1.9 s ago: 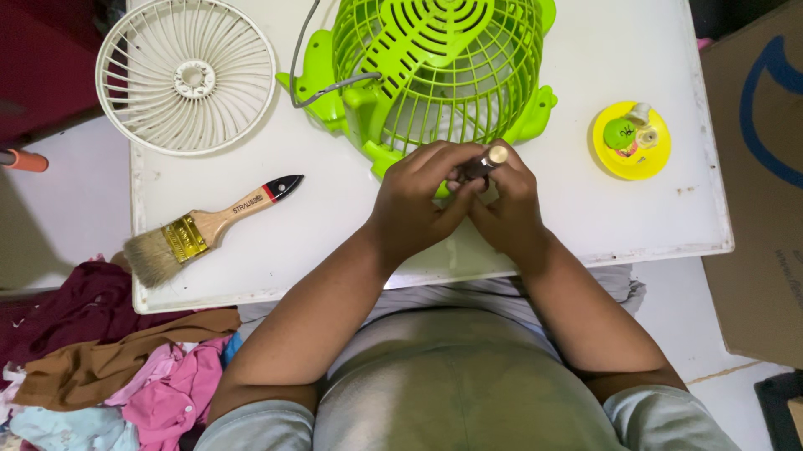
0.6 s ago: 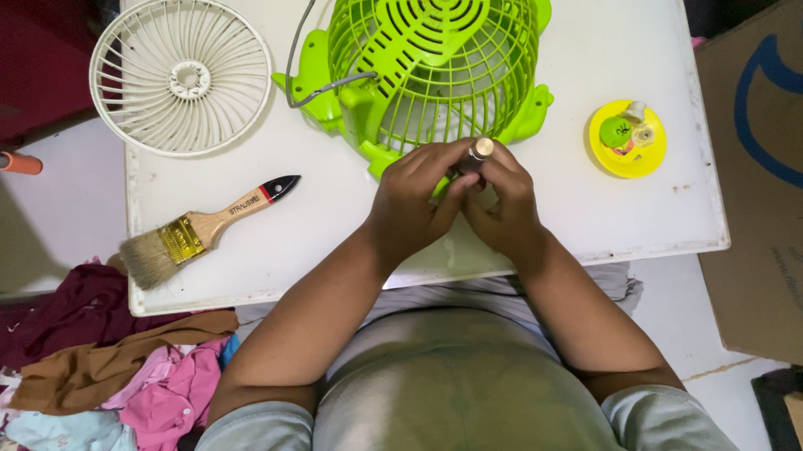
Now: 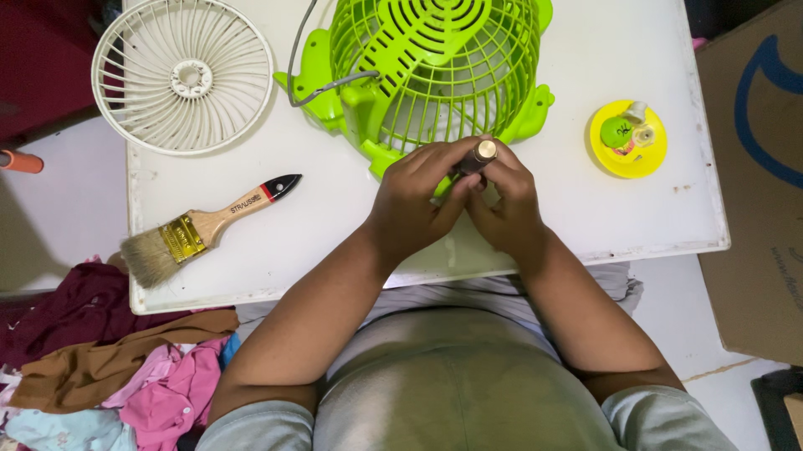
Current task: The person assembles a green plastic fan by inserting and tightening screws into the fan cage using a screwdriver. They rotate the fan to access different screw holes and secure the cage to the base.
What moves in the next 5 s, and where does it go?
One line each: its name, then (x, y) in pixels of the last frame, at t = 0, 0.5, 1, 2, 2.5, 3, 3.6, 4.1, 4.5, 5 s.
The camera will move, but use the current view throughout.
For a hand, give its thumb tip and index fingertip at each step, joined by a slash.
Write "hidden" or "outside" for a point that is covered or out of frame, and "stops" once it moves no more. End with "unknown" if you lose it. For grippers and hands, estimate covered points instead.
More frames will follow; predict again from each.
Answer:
clear-handled screwdriver: (472, 164) (465, 154) (468, 160) (473, 164) (473, 164) (473, 164) (608, 133) (559, 154) (558, 164) (557, 162)
left hand: (477, 177)/(482, 137) (469, 173)/(471, 135) (475, 177)/(475, 140) (476, 178)/(479, 144) (476, 179)/(478, 146) (476, 178)/(479, 145) (461, 174)/(462, 154) stops
right hand: (463, 180)/(463, 167) (461, 179)/(464, 168) (463, 177)/(464, 167) (456, 182)/(459, 165) (458, 183)/(460, 169) (456, 181)/(458, 167) (568, 166)/(574, 180) (562, 187)/(574, 196) (561, 194)/(578, 204) (557, 197)/(577, 206)

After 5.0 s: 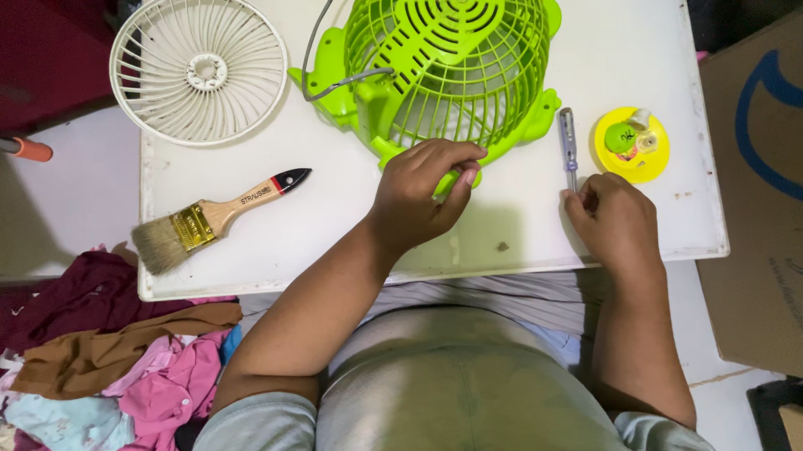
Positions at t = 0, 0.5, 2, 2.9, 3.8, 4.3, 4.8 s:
green frog-shaped plastic fan: (445, 75) (445, 74) (449, 84) (428, 7) (459, 97) (449, 107) (436, 89)
left hand: (472, 170)/(479, 153) (463, 164)/(472, 151) (419, 226)/(415, 180) (292, 154)/(215, 133) (385, 228)/(326, 170) (356, 217)/(310, 166) (323, 210)/(292, 152)
right hand: (567, 196)/(586, 206) (563, 197)/(587, 207) (546, 66)/(550, 29) outside outside outside outside

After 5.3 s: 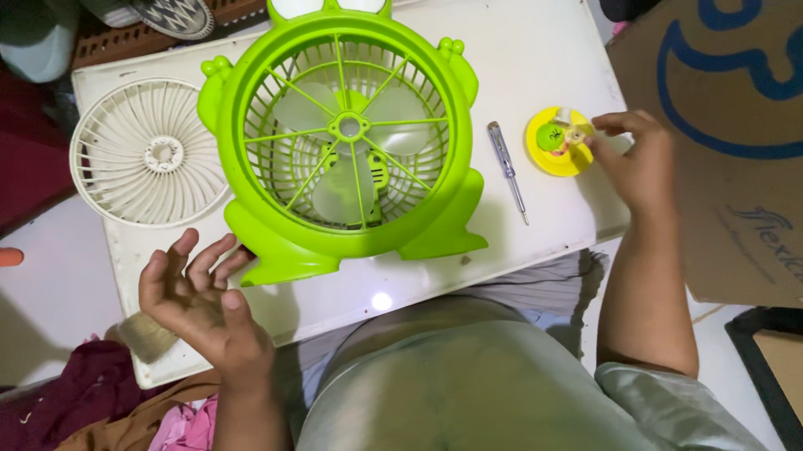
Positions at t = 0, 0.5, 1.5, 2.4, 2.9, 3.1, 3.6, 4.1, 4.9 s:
small white plastic hub piece: (563, 116) (563, 116) (341, 138) (345, 160) (338, 155) (332, 155) (325, 152) (323, 148) (323, 146)
left hand: (235, 288)/(160, 258) (240, 290)/(160, 267) (286, 172)/(269, 136) (317, 157)/(310, 119) (318, 165)/(305, 116) (319, 169)/(305, 117) (321, 165)/(307, 114) stops
right hand: (590, 140)/(598, 124) (579, 136)/(581, 112) (343, 173)/(339, 136) (335, 183)/(332, 161) (394, 131)/(393, 114) (514, 85)/(524, 81) (627, 104)/(626, 108) (575, 169)/(583, 151) (545, 136)/(550, 129)

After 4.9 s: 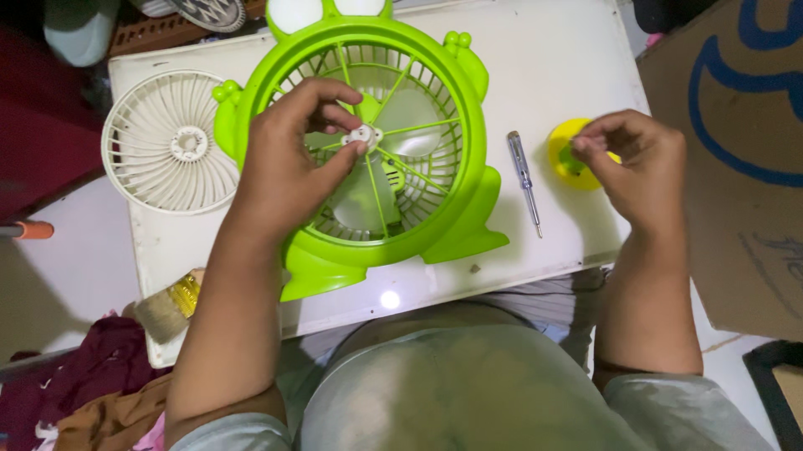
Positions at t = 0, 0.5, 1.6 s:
small metal screw: (573, 142) (369, 135) (360, 134)
right hand: (578, 140)/(583, 132) (380, 133)/(373, 126) (388, 151)/(364, 134)

